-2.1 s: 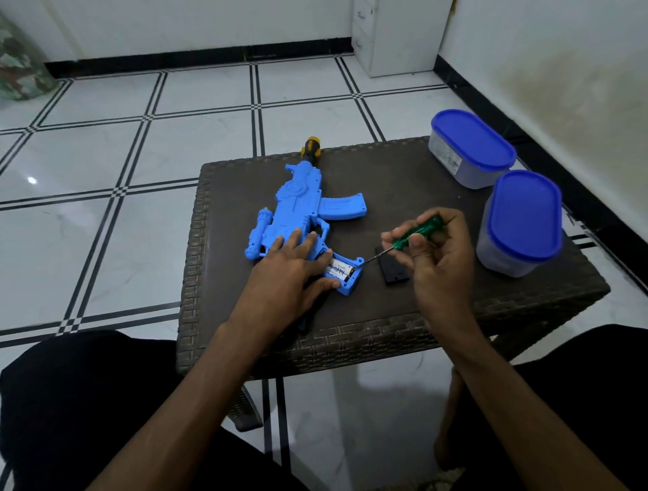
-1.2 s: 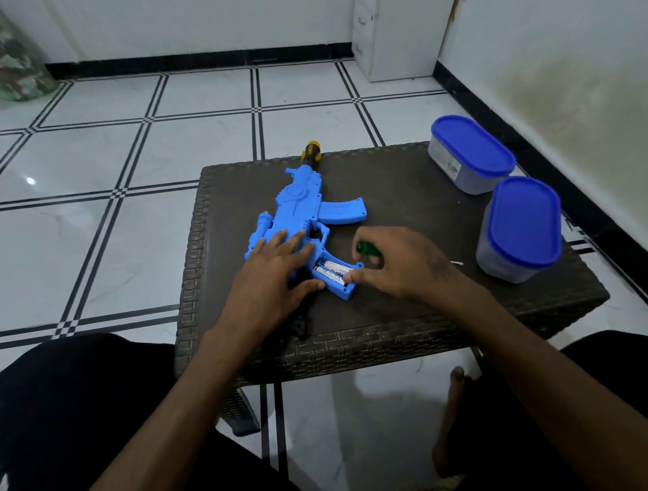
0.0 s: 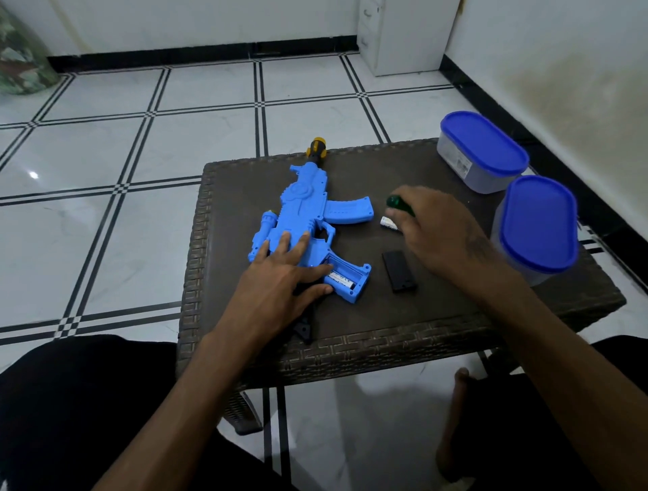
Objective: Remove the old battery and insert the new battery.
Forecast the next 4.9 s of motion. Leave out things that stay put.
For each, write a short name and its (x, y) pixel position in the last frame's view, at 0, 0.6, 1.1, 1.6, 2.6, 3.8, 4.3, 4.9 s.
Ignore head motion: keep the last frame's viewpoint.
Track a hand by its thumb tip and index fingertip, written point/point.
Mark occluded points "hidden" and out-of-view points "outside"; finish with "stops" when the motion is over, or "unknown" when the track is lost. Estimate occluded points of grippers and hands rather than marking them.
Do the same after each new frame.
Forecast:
blue toy gun: (302, 212) (301, 211) (302, 212) (302, 211) (302, 211) (303, 191) stops
green-handled screwdriver: (402, 207) (366, 246) (383, 258) (415, 224) (420, 217) (385, 252) (408, 282) hidden
white AA battery: (341, 279) (341, 279) (341, 279) (333, 269) (395, 238) (415, 245) stops
left hand: (331, 283)/(329, 268) (333, 282)/(332, 263) (334, 284)/(332, 264) (333, 281)/(326, 272) (307, 274)/(275, 221) (301, 257)/(282, 208) stops
right hand: (388, 208)/(390, 204) (356, 235)/(353, 240) (383, 242)/(379, 249) (393, 220)/(390, 232) (405, 239)/(410, 225) (388, 248)/(392, 246) (380, 241)/(347, 236) (353, 261)/(314, 240)

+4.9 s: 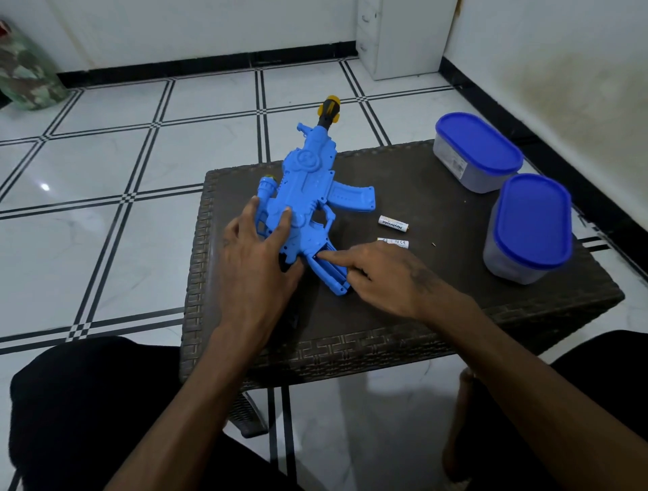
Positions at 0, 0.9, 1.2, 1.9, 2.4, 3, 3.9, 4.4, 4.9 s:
blue toy gun: (302, 192) (299, 197) (302, 197) (295, 205) (296, 208) (295, 208) (299, 195) (302, 157) (310, 156)
green-handled screwdriver: hidden hidden hidden hidden hidden (431, 241) (441, 234) (447, 230) (447, 230)
left hand: (300, 258)/(283, 211) (300, 258)/(284, 214) (303, 256)/(287, 212) (297, 263)/(287, 225) (300, 266)/(281, 224) (300, 266)/(264, 221) (303, 256)/(263, 203) (304, 229)/(260, 171) (306, 228)/(270, 167)
right hand: (349, 262)/(311, 242) (332, 260)/(315, 259) (347, 260)/(314, 244) (329, 253)/(303, 247) (338, 250)/(317, 260) (390, 213)/(390, 192) (394, 197)/(395, 182) (324, 234)/(321, 224) (327, 240)/(317, 229)

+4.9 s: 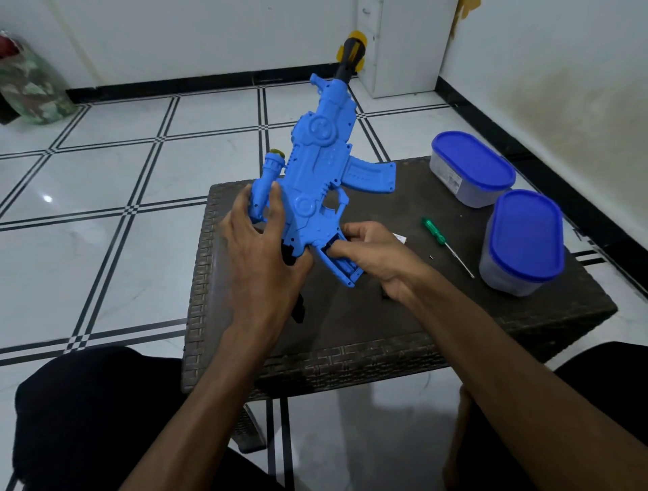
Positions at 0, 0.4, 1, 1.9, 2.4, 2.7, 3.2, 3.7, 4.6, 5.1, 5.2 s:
blue toy gun: (312, 172) (311, 175) (311, 185) (306, 188) (302, 188) (306, 189) (301, 194) (294, 218) stops
left hand: (308, 241)/(274, 183) (310, 241)/(273, 186) (312, 250)/(276, 194) (311, 251)/(273, 199) (307, 251)/(270, 199) (309, 251)/(272, 200) (308, 254)/(271, 206) (300, 271)/(273, 239) stops
right hand: (327, 253)/(318, 242) (326, 249)/(321, 241) (324, 257)/(318, 250) (324, 259)/(317, 249) (318, 257)/(314, 251) (321, 257)/(316, 250) (324, 257)/(323, 244) (323, 291)/(313, 268) (319, 287)/(323, 281) (321, 287)/(315, 266) (321, 291)/(313, 270)

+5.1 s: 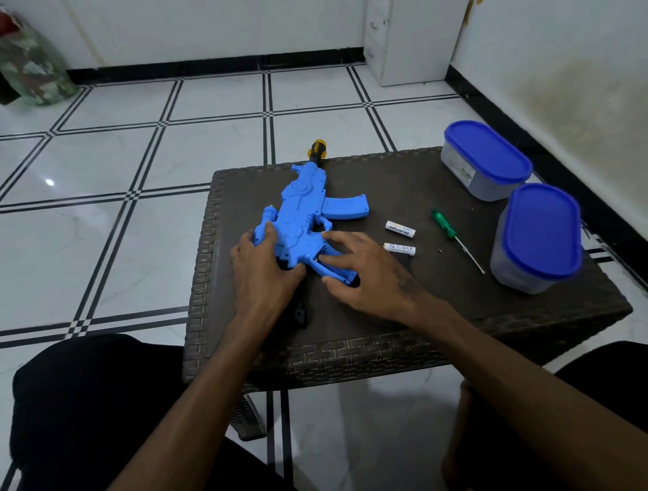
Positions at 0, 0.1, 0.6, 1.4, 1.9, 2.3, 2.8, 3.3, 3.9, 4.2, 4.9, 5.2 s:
blue toy gun: (301, 211) (301, 210) (307, 184) (305, 183) (298, 183) (304, 188) (299, 193) (299, 196) stops
left hand: (305, 262)/(275, 227) (306, 261)/(277, 229) (307, 246)/(271, 196) (307, 243)/(271, 194) (302, 245)/(266, 198) (306, 245)/(271, 199) (305, 247)/(268, 202) (303, 247)/(268, 203) (303, 248)/(271, 209) stops
right hand: (326, 278)/(321, 257) (326, 282)/(319, 261) (330, 278)/(324, 249) (321, 289)/(317, 239) (319, 283)/(314, 236) (331, 267)/(320, 244) (321, 263)/(321, 242) (320, 264)/(320, 244) (322, 265)/(319, 248) (322, 267)/(332, 266) (329, 273)/(317, 246) (326, 264)/(318, 251)

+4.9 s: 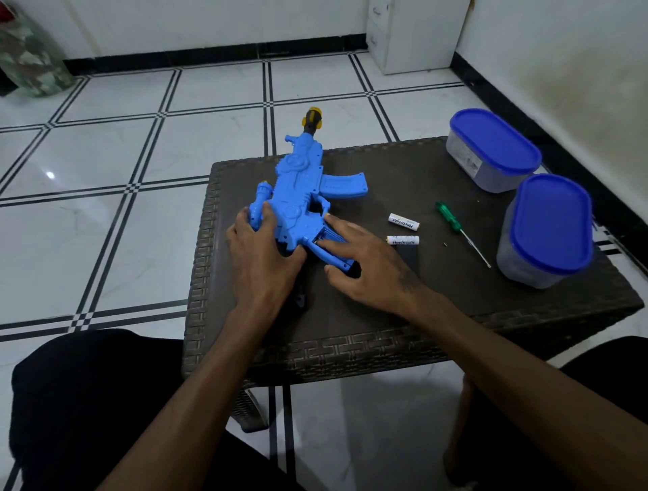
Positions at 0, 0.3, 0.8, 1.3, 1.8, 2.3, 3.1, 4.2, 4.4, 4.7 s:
blue toy gun: (296, 189) (296, 190) (299, 188) (332, 156) (333, 152) (350, 149) (314, 174) (300, 200) stops
left hand: (304, 241)/(269, 202) (303, 243)/(268, 202) (304, 242)/(270, 199) (307, 228)/(284, 167) (311, 219)/(287, 165) (304, 216)/(298, 165) (310, 235)/(274, 186) (301, 247)/(268, 217) stops
right hand: (331, 268)/(318, 240) (327, 259)/(319, 245) (327, 253)/(323, 248) (326, 195)/(334, 178) (322, 183)/(329, 179) (337, 154)/(342, 156) (327, 225)/(318, 202) (321, 265)/(321, 254) (314, 257)/(321, 255) (323, 271)/(319, 248)

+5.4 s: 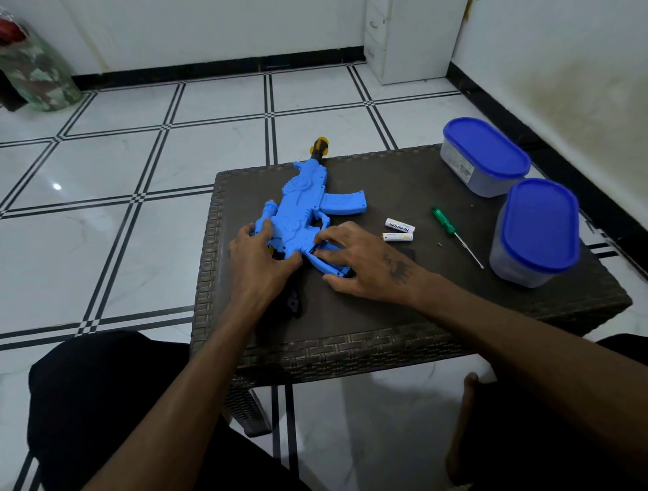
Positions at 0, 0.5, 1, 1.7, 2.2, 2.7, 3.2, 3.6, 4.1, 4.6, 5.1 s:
red AA battery: hidden (321, 254) (324, 256) (329, 260) (328, 258) (332, 263) (328, 260) (370, 240) (434, 257) stops
left hand: (302, 253)/(269, 224) (302, 252)/(269, 223) (300, 251)/(271, 224) (302, 251)/(274, 223) (301, 251)/(271, 219) (300, 252)/(272, 220) (301, 252)/(274, 225) (298, 255)/(269, 225) (301, 253)/(266, 221) (302, 233)/(294, 209) (371, 188)/(375, 170)
right hand: (325, 276)/(320, 254) (331, 289)/(323, 259) (324, 255)/(314, 249) (325, 258)/(324, 257) (327, 262)/(318, 255) (319, 252)/(321, 253) (313, 255)/(323, 245) (361, 225)/(370, 218) (419, 243)/(421, 235) (425, 218)/(428, 219) (470, 174)/(502, 136)

